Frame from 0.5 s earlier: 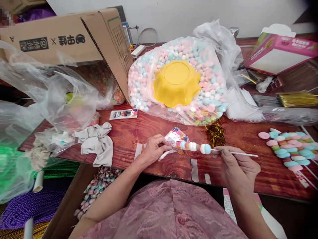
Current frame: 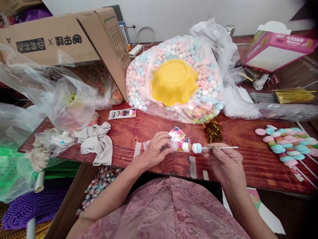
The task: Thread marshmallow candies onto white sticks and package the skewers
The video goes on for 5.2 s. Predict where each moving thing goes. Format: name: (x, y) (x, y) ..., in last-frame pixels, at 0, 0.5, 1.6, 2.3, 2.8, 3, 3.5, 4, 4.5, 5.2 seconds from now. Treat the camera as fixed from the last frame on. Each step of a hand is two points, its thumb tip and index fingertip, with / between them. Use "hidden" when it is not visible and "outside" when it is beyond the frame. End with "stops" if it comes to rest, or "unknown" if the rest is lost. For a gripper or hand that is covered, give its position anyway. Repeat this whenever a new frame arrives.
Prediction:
marshmallow skewer with white middle and blue base candy: (188, 147) (184, 156) (179, 152) (180, 153) (179, 172) (177, 159) (177, 168) (179, 170) (179, 158) (179, 165)
clear printed candy wrapper: (172, 146) (175, 157) (176, 155) (178, 155) (175, 175) (174, 160) (174, 170) (176, 172) (177, 159) (178, 166)
left hand: (173, 150)/(172, 148) (190, 166)/(178, 159) (192, 169)/(190, 145) (186, 162)/(181, 131) (189, 197)/(190, 179) (191, 176)/(184, 165) (196, 191)/(188, 172) (184, 192)/(189, 177) (195, 174)/(189, 165) (198, 191)/(196, 171)
right hand: (212, 148)/(209, 147) (210, 154)/(206, 153) (192, 135)/(193, 144) (184, 142)/(190, 152) (196, 152)/(192, 154) (192, 148)/(194, 155) (181, 154)/(184, 160) (194, 153)/(190, 156) (195, 145)/(197, 145) (190, 154)/(192, 155)

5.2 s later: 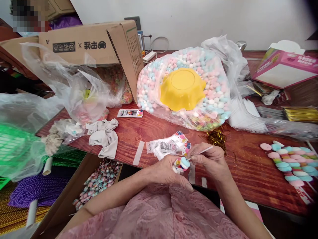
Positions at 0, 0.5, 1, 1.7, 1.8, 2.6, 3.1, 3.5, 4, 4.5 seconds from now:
marshmallow skewer with white middle and blue base candy: (179, 166) (180, 164) (178, 166) (168, 178) (170, 174) (175, 169) (171, 169) (174, 185) (180, 179) (179, 168)
clear printed candy wrapper: (177, 167) (179, 165) (177, 167) (168, 178) (170, 174) (175, 169) (171, 169) (174, 185) (180, 179) hidden
left hand: (195, 193)/(195, 174) (190, 180)/(188, 169) (191, 180)/(189, 172) (190, 185)/(183, 179) (192, 176)/(184, 176) (179, 149)/(184, 151) (186, 156)/(179, 167) (192, 178)/(183, 186) (198, 175)/(189, 180) (189, 169)/(186, 177)
right hand: (190, 157)/(193, 158) (192, 152)/(195, 157) (189, 157)/(193, 162) (187, 168)/(189, 173) (192, 163)/(190, 167) (183, 156)/(181, 160) (189, 152)/(186, 154) (195, 175)/(188, 174) (203, 177)/(192, 167) (223, 161)/(220, 165)

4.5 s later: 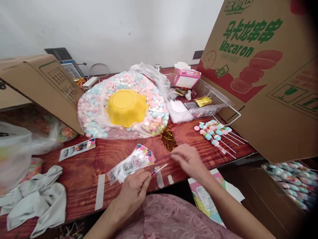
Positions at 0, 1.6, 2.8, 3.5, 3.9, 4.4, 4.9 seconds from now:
marshmallow skewer with white middle and blue base candy: (142, 183) (127, 180) (131, 182) (133, 182) (133, 181) (135, 196) (129, 219)
clear printed candy wrapper: hidden (127, 180) (131, 182) (133, 182) (133, 181) (135, 196) (129, 219)
gold twist tie: hidden hidden (139, 169) (133, 169) (135, 169) (140, 177) hidden
left hand: (150, 178)/(151, 187) (133, 168)/(134, 167) (138, 169)/(139, 171) (139, 172)/(143, 172) (137, 171)/(138, 179) (144, 186)/(144, 189) (141, 224)/(144, 215)
right hand: (173, 155)/(173, 159) (159, 158)/(160, 146) (141, 174)/(139, 177) (142, 172)/(131, 170) (145, 173)/(142, 170) (145, 185)/(150, 190) (148, 217)/(146, 218)

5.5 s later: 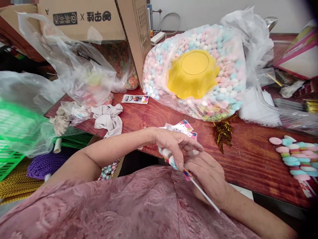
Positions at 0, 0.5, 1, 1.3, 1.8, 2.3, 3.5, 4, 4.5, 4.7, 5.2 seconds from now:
marshmallow skewer with white middle and blue base candy: (171, 160) (163, 149) (156, 140) (149, 139) hidden hidden hidden hidden hidden hidden hidden
clear printed candy wrapper: (171, 160) (163, 149) (156, 140) (149, 139) hidden hidden hidden hidden hidden hidden hidden
marshmallow skewer with pink ends and blue middle: hidden hidden hidden hidden hidden hidden outside outside outside outside (312, 125)
left hand: (179, 173)/(207, 165) (192, 154)/(191, 153) (167, 138)/(171, 132) (143, 159)/(145, 160) unknown
right hand: (189, 172)/(182, 172) (199, 137)/(194, 142) (168, 145)/(169, 145) (146, 156)/(149, 160) (149, 165)/(146, 160) (310, 179)/(305, 178) outside outside outside outside outside

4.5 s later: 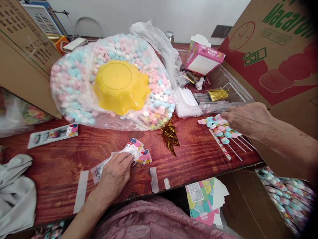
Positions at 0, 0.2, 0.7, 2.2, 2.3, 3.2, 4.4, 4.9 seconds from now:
marshmallow skewer with pink ends and blue middle: (216, 120) (216, 120) (212, 120) hidden hidden (127, 164) (134, 200) (139, 204)
clear printed candy wrapper: (127, 153) (127, 153) (128, 153) (127, 161) (127, 155) (125, 160) (134, 176) (139, 182)
left hand: (128, 161)/(134, 158) (128, 160)/(134, 158) (129, 159)/(134, 158) (126, 155)/(123, 163) (129, 156)/(125, 165) (120, 171)/(118, 175) (139, 190)/(137, 171) (148, 204)/(144, 188)

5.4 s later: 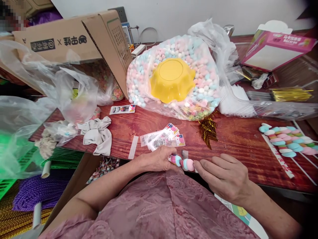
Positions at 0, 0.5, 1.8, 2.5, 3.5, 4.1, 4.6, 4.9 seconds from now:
marshmallow skewer with pink ends and blue middle: (177, 161) (178, 160) (165, 161) (167, 160) (167, 144) (168, 157) (166, 168) hidden
clear printed candy wrapper: (171, 159) (174, 161) (165, 161) (167, 160) (167, 144) (168, 157) (166, 168) hidden
left hand: (185, 174)/(179, 164) (181, 171)/(180, 164) (179, 172)/(184, 159) (178, 168)/(181, 154) (175, 130)/(176, 134) (179, 143)/(177, 149) (185, 163)/(174, 168) (177, 158)/(180, 164)
right hand: (203, 169)/(193, 168) (195, 160)/(190, 162) (178, 153)/(174, 155) (182, 148)/(185, 154) (175, 136)/(175, 135) (175, 138)/(173, 142) (186, 160)/(180, 158) (185, 161)/(187, 168)

